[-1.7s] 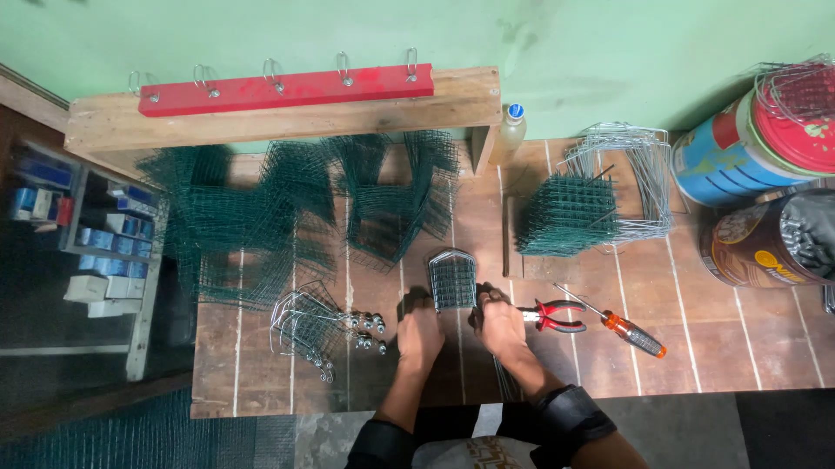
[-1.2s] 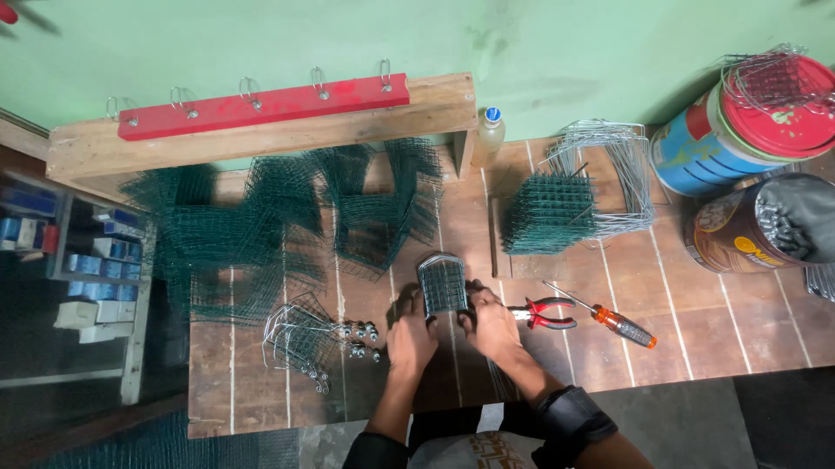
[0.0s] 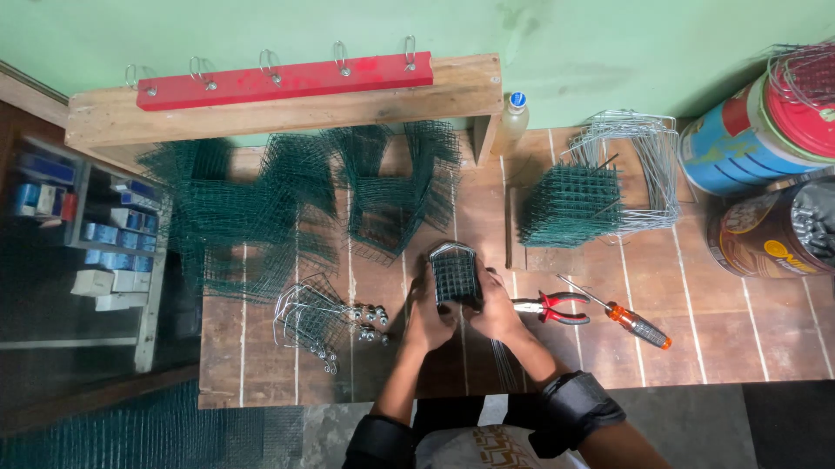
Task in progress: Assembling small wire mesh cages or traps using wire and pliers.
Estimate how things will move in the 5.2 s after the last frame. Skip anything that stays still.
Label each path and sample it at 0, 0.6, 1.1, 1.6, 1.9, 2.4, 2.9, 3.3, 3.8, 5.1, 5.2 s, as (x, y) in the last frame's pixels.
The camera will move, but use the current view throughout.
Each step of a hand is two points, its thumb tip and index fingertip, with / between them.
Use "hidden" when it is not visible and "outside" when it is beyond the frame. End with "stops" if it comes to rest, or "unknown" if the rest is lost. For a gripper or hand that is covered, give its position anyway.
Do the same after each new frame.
left hand: (449, 311)/(428, 259) (461, 311)/(428, 254) (459, 314)/(423, 260) (441, 326)/(408, 270) (437, 333)/(406, 274) (432, 336)/(416, 279) (439, 315)/(432, 294) (440, 313)/(439, 315) (443, 320)/(439, 318) (448, 317)/(421, 268) (450, 317)/(420, 266)
right hand: (466, 310)/(479, 255) (467, 313)/(479, 257) (473, 312)/(480, 258) (479, 310)/(482, 272) (476, 321)/(480, 287) (488, 324)/(491, 294) (481, 311)/(490, 294) (480, 309)/(490, 290) (481, 309)/(485, 291) (472, 314)/(482, 266) (469, 314)/(484, 263)

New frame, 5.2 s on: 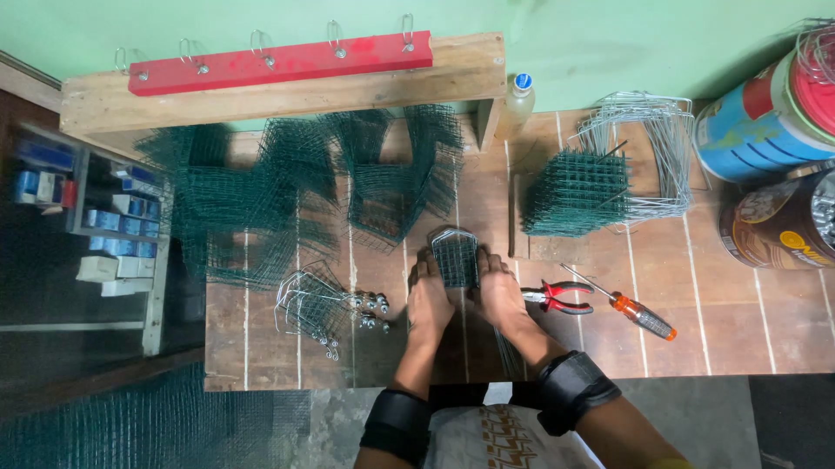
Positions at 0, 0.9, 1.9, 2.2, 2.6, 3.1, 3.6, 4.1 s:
left hand: (451, 298)/(422, 248) (440, 305)/(426, 248) (443, 293)/(431, 253) (444, 295)/(434, 252) (445, 290)/(419, 243) (456, 293)/(426, 243) (458, 292)/(440, 246) (456, 296)/(457, 272)
right hand: (471, 296)/(487, 245) (476, 293)/(486, 261) (475, 303)/(481, 254) (473, 301)/(477, 252) (474, 290)/(487, 238) (470, 289)/(480, 236) (474, 297)/(478, 244) (510, 295)/(501, 287)

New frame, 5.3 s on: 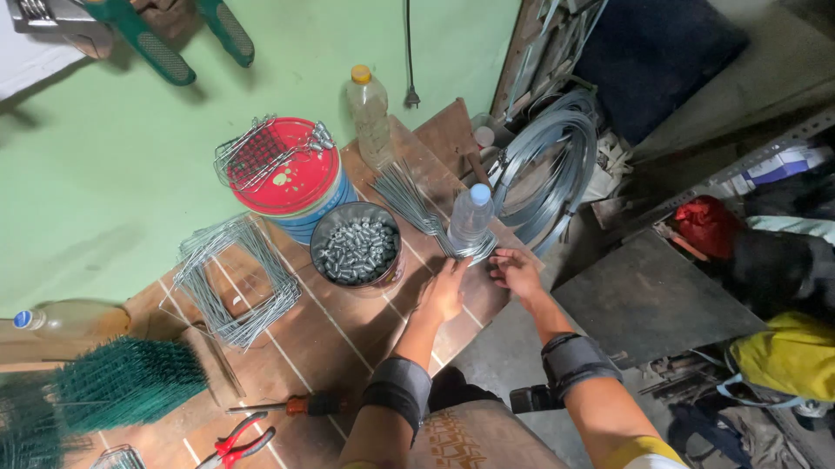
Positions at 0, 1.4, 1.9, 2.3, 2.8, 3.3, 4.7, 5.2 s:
single bent silver wire: hidden (523, 286) (615, 286) (635, 264) (618, 248) (646, 239) (668, 227) (680, 230)
left hand: (457, 297)/(468, 256) (472, 291)/(483, 261) (585, 317)/(596, 300) (611, 288)/(623, 272) (583, 286)/(601, 277) (611, 267)/(621, 234) (631, 260)/(641, 220) (637, 259)/(653, 226)
right hand: (500, 261)/(496, 252) (541, 285)/(541, 279) (623, 286)/(630, 287) (650, 285)/(681, 259) (630, 268)/(630, 233) (656, 246)/(671, 247) (684, 234)/(701, 238) (697, 237)/(722, 249)

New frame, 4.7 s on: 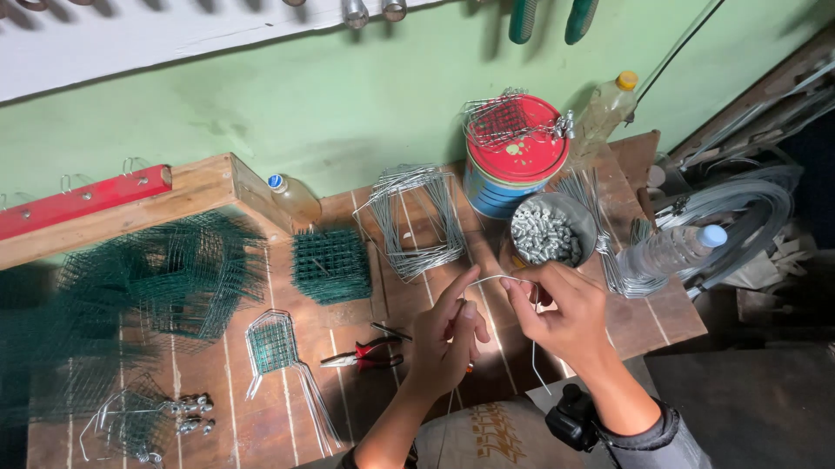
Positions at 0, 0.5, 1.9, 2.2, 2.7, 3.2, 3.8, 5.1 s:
single bent silver wire: (496, 275) (501, 277) (516, 273) (521, 270) (502, 258) (506, 260) (504, 248) (469, 248)
left hand: (468, 309)/(476, 270) (472, 308)/(485, 275) (494, 307)/(504, 272) (498, 306)/(508, 271) (475, 288)/(486, 256) (479, 291)/(495, 260) (478, 291)/(480, 252) (459, 310)/(447, 255)
right hand: (509, 280)/(522, 283) (512, 284)/(531, 294) (525, 277)/(555, 302) (528, 274)/(555, 298) (527, 302)/(518, 295) (553, 287)/(539, 297) (550, 282)/(535, 290) (514, 292)/(502, 299)

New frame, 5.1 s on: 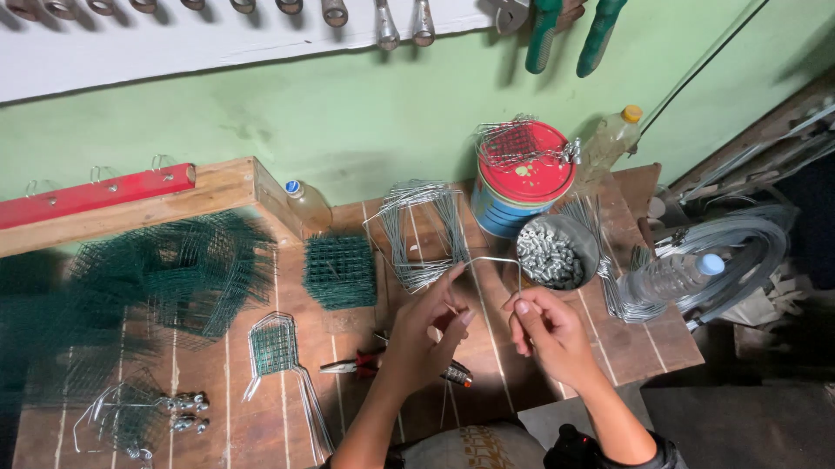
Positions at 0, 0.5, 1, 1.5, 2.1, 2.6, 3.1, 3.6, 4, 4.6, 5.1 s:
single bent silver wire: (481, 258) (481, 296) (478, 294) (481, 297) (487, 288) (487, 291) (486, 295) (479, 300) (480, 299) (481, 303) (476, 279)
left hand: (468, 316)/(461, 263) (460, 305)/(475, 286) (463, 305)/(467, 286) (465, 309)/(475, 295) (471, 326)/(477, 288) (451, 307)/(469, 310) (444, 298)/(464, 315) (445, 305)/(463, 324) (445, 307)/(468, 320) (445, 304)/(466, 325) (436, 294)/(484, 289)
right hand: (521, 305)/(509, 311) (505, 321)/(496, 320) (504, 313)/(490, 313) (499, 303)/(514, 311) (509, 292)/(520, 298) (527, 301)/(518, 326) (523, 299)/(522, 324) (514, 299)/(518, 328) (518, 295)/(523, 324) (516, 300)/(522, 325) (514, 290)/(512, 315)

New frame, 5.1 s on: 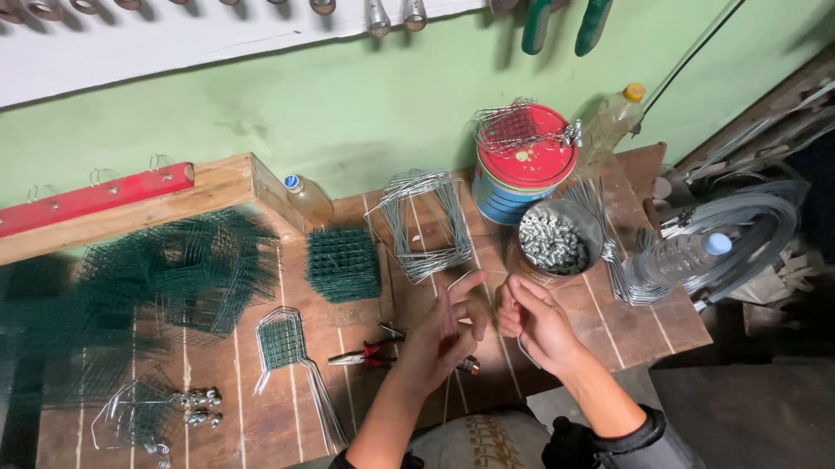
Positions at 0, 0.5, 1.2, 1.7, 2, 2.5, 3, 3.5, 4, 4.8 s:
single bent silver wire: (478, 270) (485, 267) (503, 279) (511, 285) (520, 287) (482, 262) (469, 254) (462, 242) (445, 261) (364, 270)
left hand: (437, 286)/(485, 279) (452, 296)/(471, 283) (467, 311)/(488, 287) (472, 314)/(493, 292) (483, 323)/(506, 301) (445, 301)/(456, 277) (455, 322)/(457, 286) (440, 310)/(440, 290) (403, 301)/(418, 321) (330, 351)/(333, 337)
right hand: (516, 280)/(514, 305) (529, 279)/(513, 297) (542, 284)/(535, 306) (546, 286)/(531, 317) (556, 291)/(551, 312) (518, 295)/(510, 312) (514, 287)/(501, 290) (495, 316)/(484, 319) (486, 332)/(478, 334) (390, 341)/(384, 341)

